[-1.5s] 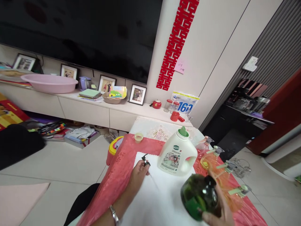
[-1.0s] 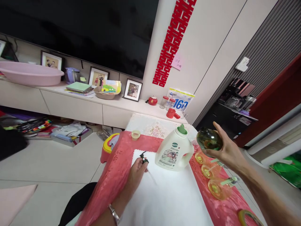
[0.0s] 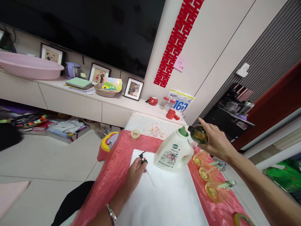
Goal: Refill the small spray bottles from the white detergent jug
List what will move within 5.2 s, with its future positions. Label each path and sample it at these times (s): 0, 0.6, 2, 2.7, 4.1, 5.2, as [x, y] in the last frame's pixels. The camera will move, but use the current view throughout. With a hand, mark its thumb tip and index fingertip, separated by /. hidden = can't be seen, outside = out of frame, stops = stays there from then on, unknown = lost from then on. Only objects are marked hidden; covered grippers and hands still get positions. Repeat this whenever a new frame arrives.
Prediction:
dark green pump bottle: [199, 134] [198, 133] [198, 131] stops
right hand: [200, 142]/[198, 119] [201, 139]/[196, 118] [204, 137]/[194, 118] [204, 137]/[194, 118] [205, 135]/[193, 118] [204, 132]/[191, 118]

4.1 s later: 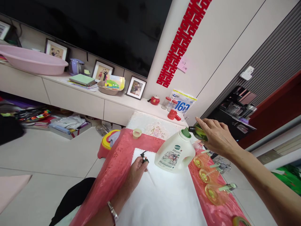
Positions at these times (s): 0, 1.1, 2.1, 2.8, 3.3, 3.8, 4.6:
dark green pump bottle: [201, 132] [200, 131] [200, 128] [201, 126] [201, 125] [202, 122] [202, 122]
right hand: [208, 137]/[196, 120] [207, 134]/[194, 119] [208, 133]/[192, 120] [208, 133]/[190, 120] [210, 130]/[190, 119] [210, 128]/[191, 116] [206, 125]/[190, 116]

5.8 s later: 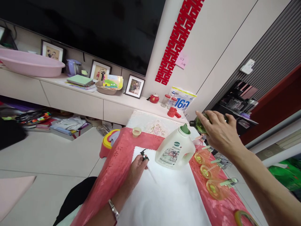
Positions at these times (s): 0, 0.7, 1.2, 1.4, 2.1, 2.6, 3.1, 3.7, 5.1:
dark green pump bottle: [206, 124] [180, 184] [173, 190] [171, 191] [170, 194] [171, 197] [171, 197] [167, 192] [166, 191]
black pump head with tube: [144, 156] [145, 155] [141, 158] [146, 161] [163, 178] [162, 181] [160, 181] [154, 170] [152, 172]
left hand: [148, 159]/[146, 157] [151, 159]/[146, 157] [147, 162]/[142, 160] [152, 166]/[146, 162] [168, 187]/[163, 173] [166, 190]/[164, 178] [164, 191]/[162, 179] [160, 179]/[153, 167] [157, 180]/[149, 171]
right hand: [212, 131]/[198, 113] [177, 193]/[184, 166] [168, 201]/[175, 174] [167, 202]/[175, 175] [164, 208]/[173, 177] [164, 214]/[172, 178] [164, 213]/[173, 179] [165, 209]/[175, 179] [175, 203]/[170, 176]

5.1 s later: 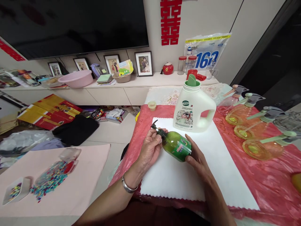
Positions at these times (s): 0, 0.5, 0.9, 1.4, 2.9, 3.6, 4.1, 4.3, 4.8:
right hand: [186, 155]/[186, 136] [184, 154]/[184, 135] [189, 149]/[187, 136] [189, 154]/[177, 145] unknown

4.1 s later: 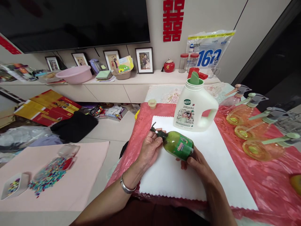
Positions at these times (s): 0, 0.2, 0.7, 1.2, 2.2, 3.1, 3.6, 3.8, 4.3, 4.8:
dark green pump bottle: [179, 146] [179, 146] [178, 147] [180, 143] [168, 127] [163, 102] stops
black pump head with tube: [158, 132] [158, 132] [159, 132] [159, 132] [154, 110] [163, 91] stops
clear yellow spray bottle: [261, 149] [261, 149] [261, 149] [261, 149] [261, 149] [261, 149] [261, 149] [261, 149] [264, 151] [216, 160]
grey and green trigger spray head with tube: [291, 138] [291, 138] [291, 138] [291, 138] [291, 138] [291, 138] [291, 138] [291, 138] [297, 142] [253, 147]
left hand: [164, 138]/[161, 130] [164, 138]/[161, 130] [165, 138]/[161, 131] [166, 138]/[162, 129] [161, 117]/[159, 110] [162, 96]/[164, 89] [162, 131]/[167, 127] [163, 148]/[170, 143] [163, 150]/[170, 146] [176, 151]/[183, 143]
right hand: [188, 157]/[181, 144] [191, 155]/[181, 150] [189, 156]/[185, 137] [191, 153]/[188, 135] [195, 151]/[191, 137] [199, 153]/[190, 138] [254, 154]/[261, 157] [264, 153]/outside [253, 146]/[272, 143] [214, 172]/[215, 147]

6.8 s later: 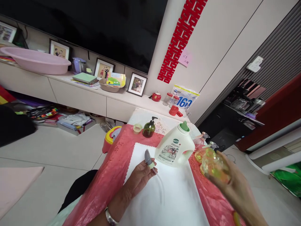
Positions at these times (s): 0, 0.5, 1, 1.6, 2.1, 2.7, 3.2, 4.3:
clear yellow spray bottle: [215, 166] [201, 132] [198, 130] [198, 128] [198, 128] [197, 127] [196, 126] [196, 124]
right hand: [206, 170]/[216, 152] [200, 137]/[203, 123] [199, 134]/[199, 120] [202, 133]/[198, 119] [205, 133]/[197, 119] [205, 131]/[196, 119] [205, 129]/[196, 118] [207, 126]/[195, 116]

